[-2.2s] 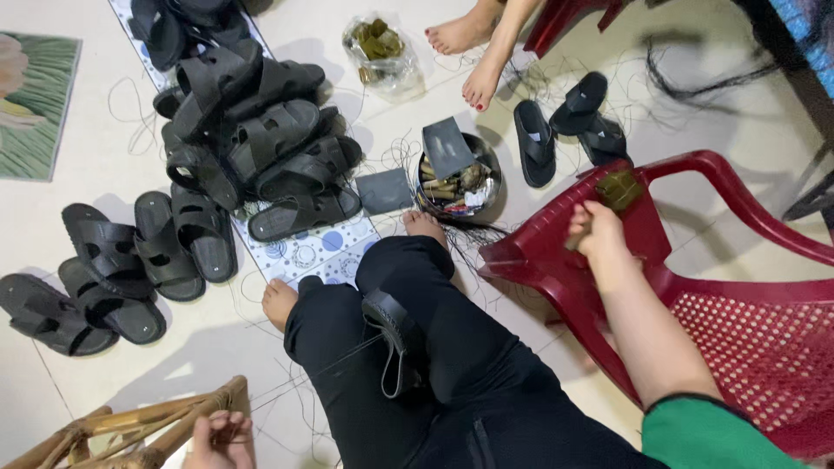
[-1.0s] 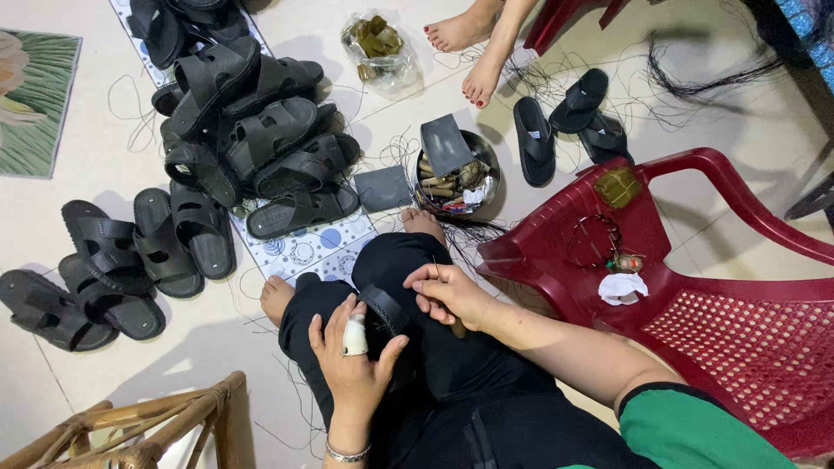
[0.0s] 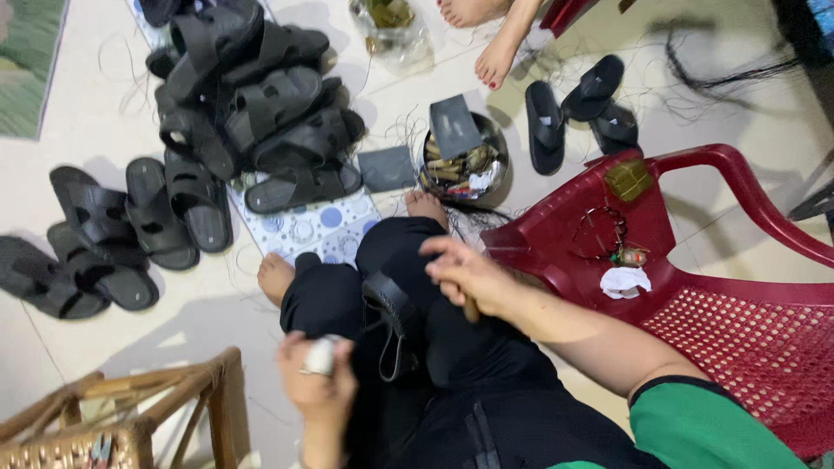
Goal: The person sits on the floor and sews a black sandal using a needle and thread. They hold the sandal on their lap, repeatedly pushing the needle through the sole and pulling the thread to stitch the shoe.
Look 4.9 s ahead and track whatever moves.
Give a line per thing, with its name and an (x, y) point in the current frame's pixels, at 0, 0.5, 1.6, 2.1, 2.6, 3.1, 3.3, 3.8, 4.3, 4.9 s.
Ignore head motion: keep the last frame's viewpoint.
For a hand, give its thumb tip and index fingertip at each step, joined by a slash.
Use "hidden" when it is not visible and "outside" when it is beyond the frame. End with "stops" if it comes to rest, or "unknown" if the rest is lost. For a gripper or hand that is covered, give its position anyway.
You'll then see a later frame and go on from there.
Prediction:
black sandal with loose strap: (392, 319) (391, 310) (395, 298) (390, 295) (402, 309) (399, 306) (401, 311) (376, 311) (376, 311) (398, 297)
wooden-handled sewing awl: (469, 305) (437, 294) (407, 297) (412, 297) (422, 297) (471, 281) (474, 310) hidden hidden (452, 285)
black sewing thread: hidden (387, 314) hidden hidden hidden (425, 302) (423, 308) (421, 283) (376, 311) (419, 289)
left hand: (342, 340)/(338, 347) (407, 335)/(354, 274) (419, 320)/(371, 267) (406, 349)/(409, 348) (387, 322)/(380, 299) (398, 312)/(393, 305) (376, 301)/(372, 305) (317, 345)/(319, 325) (398, 352)/(395, 362) (392, 304)/(385, 337)
right hand: (430, 268)/(424, 251) (439, 297)/(416, 286) (412, 301)/(415, 288) (426, 296)/(425, 288) (443, 301)/(408, 285) (448, 285)/(444, 290) (440, 294)/(465, 317) (491, 201)/(486, 200) (441, 248)/(430, 229) (428, 242)/(436, 277)

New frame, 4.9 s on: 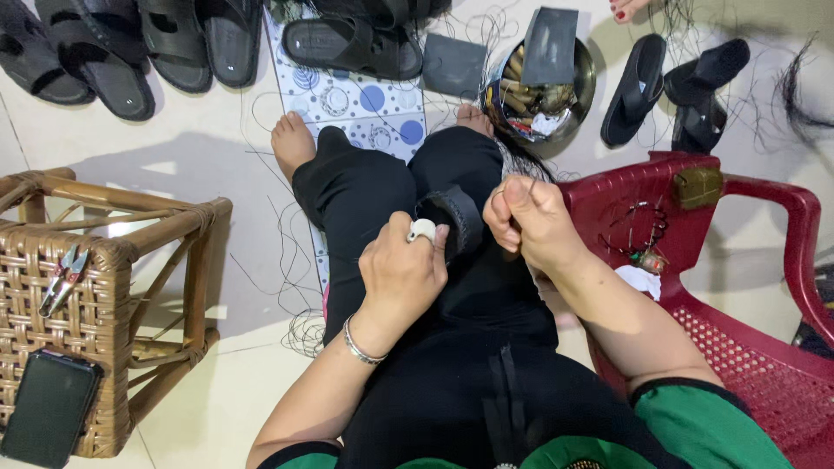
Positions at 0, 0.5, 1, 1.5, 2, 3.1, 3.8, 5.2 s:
wooden-handled sewing awl: (519, 232) (565, 170) (495, 222) (489, 218) (477, 224) (554, 215) (553, 234) (548, 240)
black sewing thread: (480, 221) (358, 238) (416, 229) (433, 229) (450, 229) (483, 223) (491, 236) (360, 250)
left hand: (443, 226)/(419, 257) (250, 234)/(259, 221) (384, 222)/(351, 181) (474, 248)/(439, 182) (439, 257)/(431, 250) (408, 202)/(401, 174) (444, 228)/(417, 247) (154, 197)/(203, 184)
right hand: (514, 175)/(502, 216) (547, 192)/(531, 111) (525, 235)/(482, 213) (521, 228)/(485, 201) (486, 227)/(500, 218) (537, 224)/(521, 212) (524, 231)/(522, 247) (511, 246)/(496, 252)

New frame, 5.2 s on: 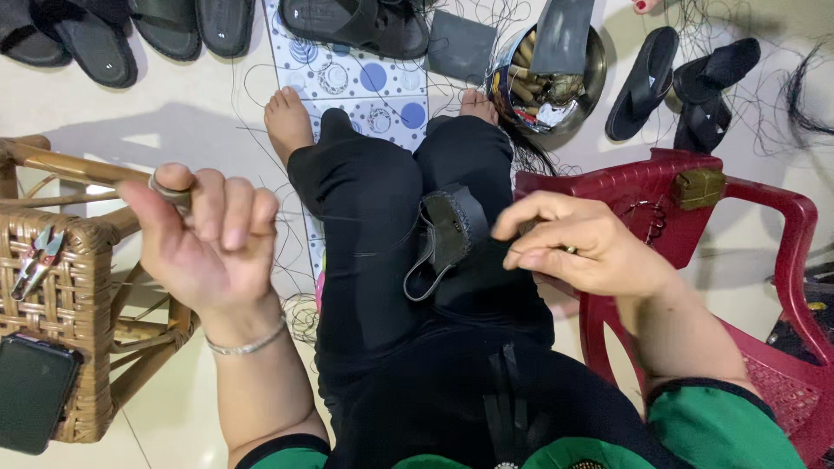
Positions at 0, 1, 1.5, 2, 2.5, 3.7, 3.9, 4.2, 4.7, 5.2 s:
black sandal with loose strap: (448, 232) (455, 236) (460, 232) (441, 239) (465, 247) (463, 229) (457, 221) (457, 222) (464, 215) (450, 225)
wooden-handled sewing awl: (563, 250) hidden hidden hidden (512, 275) (485, 262) (492, 259) (498, 261) (578, 267) (680, 359)
black sewing thread: (365, 254) (272, 225) (304, 234) (339, 244) hidden (346, 264) (353, 257) (475, 264) (514, 260) (513, 290)
left hand: (137, 188)/(194, 178) (216, 218)/(219, 231) (468, 289)/(460, 262) (274, 262)/(254, 252) (473, 292)/(454, 201) (478, 278)/(452, 210) (463, 286)/(452, 277) (465, 280)/(462, 274) (468, 256)/(470, 236) (441, 242)/(427, 250)
right hand: (524, 254)/(506, 258) (450, 244)/(446, 183) (485, 246)/(490, 212) (471, 271)/(486, 188) (535, 289)/(509, 268) (498, 268)/(514, 267) (503, 266)/(519, 263) (504, 269)/(505, 252) (612, 286)/(564, 245) (621, 359)/(627, 377)

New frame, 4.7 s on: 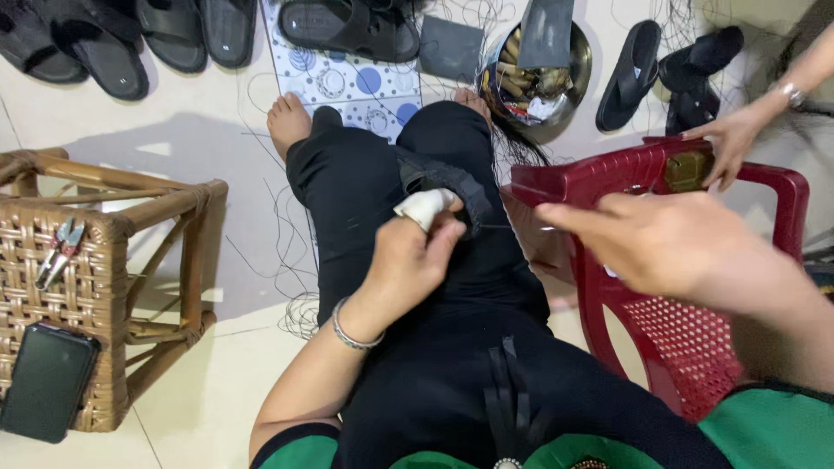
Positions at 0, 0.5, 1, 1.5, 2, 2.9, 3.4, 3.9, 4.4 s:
black sandal with loose strap: (450, 189) (438, 202) (438, 202) (438, 202) (438, 202) (438, 202) (438, 202) (449, 202) (436, 206)
wooden-handled sewing awl: (558, 228) (648, 292) (530, 269) (715, 149) (513, 237) (533, 261) (525, 247) (540, 247) (509, 225)
black sewing thread: (498, 227) (495, 248) (480, 249) (367, 221) (357, 220) (478, 247) (435, 229) (390, 225) (363, 223)
left hand: (456, 226)/(457, 207) (429, 213)/(417, 223) (410, 225)/(410, 234) (297, 214)/(310, 223) (489, 339)/(479, 319) (412, 271)/(435, 258) (444, 259)/(423, 279) (466, 257)/(451, 209) (221, 224)/(201, 236)
right hand: (590, 244)/(543, 208) (594, 296)/(603, 318) (508, 270)/(497, 282) (710, 118)/(688, 124) (480, 235)/(484, 201) (499, 261)/(490, 267) (536, 223)/(502, 254) (516, 207)/(500, 222) (529, 239)/(495, 210)

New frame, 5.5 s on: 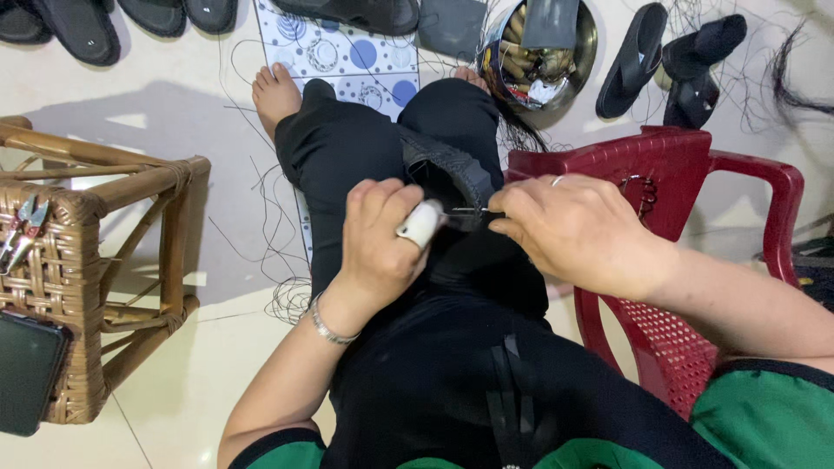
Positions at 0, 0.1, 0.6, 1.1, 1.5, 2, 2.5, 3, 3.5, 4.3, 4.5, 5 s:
black sandal with loose strap: (451, 180) (452, 180) (456, 180) (447, 189) (447, 189) (447, 189) (447, 189) (447, 189) (446, 182) (446, 190) (446, 190) (468, 191)
wooden-handled sewing awl: (487, 211) (489, 205) (553, 216) (553, 231) (554, 242) (555, 258) (548, 251) (543, 244) (537, 238) (509, 212) (521, 209) (500, 206)
black sewing thread: (450, 212) (468, 212) (491, 218) (509, 231) (507, 236) (493, 228) (498, 206) (369, 204) (490, 219) (356, 215) (419, 220) (352, 210)
left hand: (456, 225)/(439, 199) (453, 243)/(442, 240) (462, 217)/(463, 188) (425, 200)/(425, 180) (415, 205)/(412, 185) (413, 216)/(410, 196) (383, 242)/(399, 234) (464, 285)/(441, 287) (450, 214)/(420, 247) (230, 192)/(212, 195) (413, 214)/(378, 169) (490, 234)/(456, 156)
right hand: (496, 223)/(504, 200) (506, 218)/(509, 203) (578, 232)/(526, 197) (590, 249)/(597, 283) (573, 239)/(572, 268) (533, 225)/(530, 253) (543, 183)/(538, 176) (534, 174)/(535, 142) (530, 166)/(513, 202) (540, 229)/(497, 201) (541, 223)/(497, 202) (529, 232)/(514, 193)

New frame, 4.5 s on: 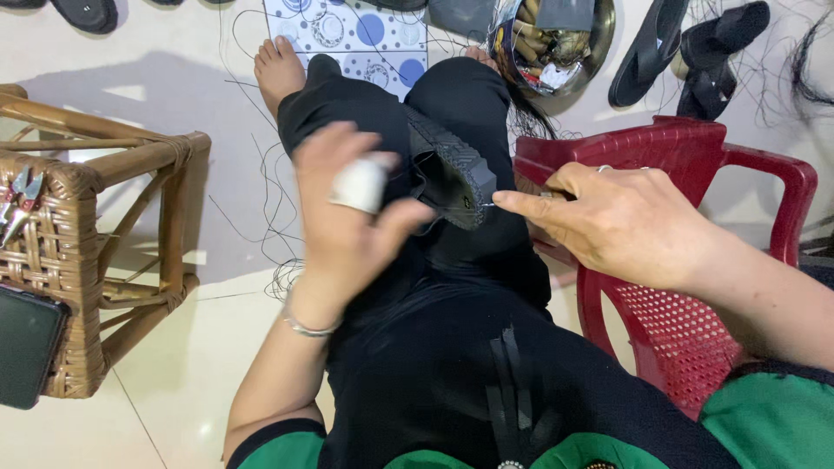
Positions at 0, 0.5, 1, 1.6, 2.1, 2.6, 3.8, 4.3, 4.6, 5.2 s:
black sandal with loose strap: (452, 176) (474, 179) (457, 171) (467, 174) (454, 175) (454, 175) (454, 175) (454, 175) (476, 180) (461, 169)
wooden-handled sewing awl: (528, 199) (506, 196) (497, 195) (588, 196) (554, 248) outside (594, 159) (525, 189) (526, 188) (509, 185)
black sewing thread: (424, 208) (354, 195) (363, 195) (521, 196) (498, 229) (546, 168) (428, 222) (388, 185) (346, 192) (337, 192)
left hand: (417, 202)/(382, 153) (495, 224)/(463, 142) (472, 263)/(473, 251) (454, 195)/(457, 158) (430, 210)/(422, 170) (421, 247)/(401, 251) (399, 215)/(401, 201) (334, 159)/(312, 133) (496, 225)/(465, 147) (472, 208)/(444, 181)
right hand: (548, 215)/(504, 192) (535, 223)/(521, 183) (515, 203)/(514, 189) (650, 205)/(569, 170) (535, 252)/(512, 261) (810, 16)/(797, 17) (548, 187)/(543, 113) (551, 203)/(503, 178) (574, 198)/(509, 174) (516, 197)/(506, 170)

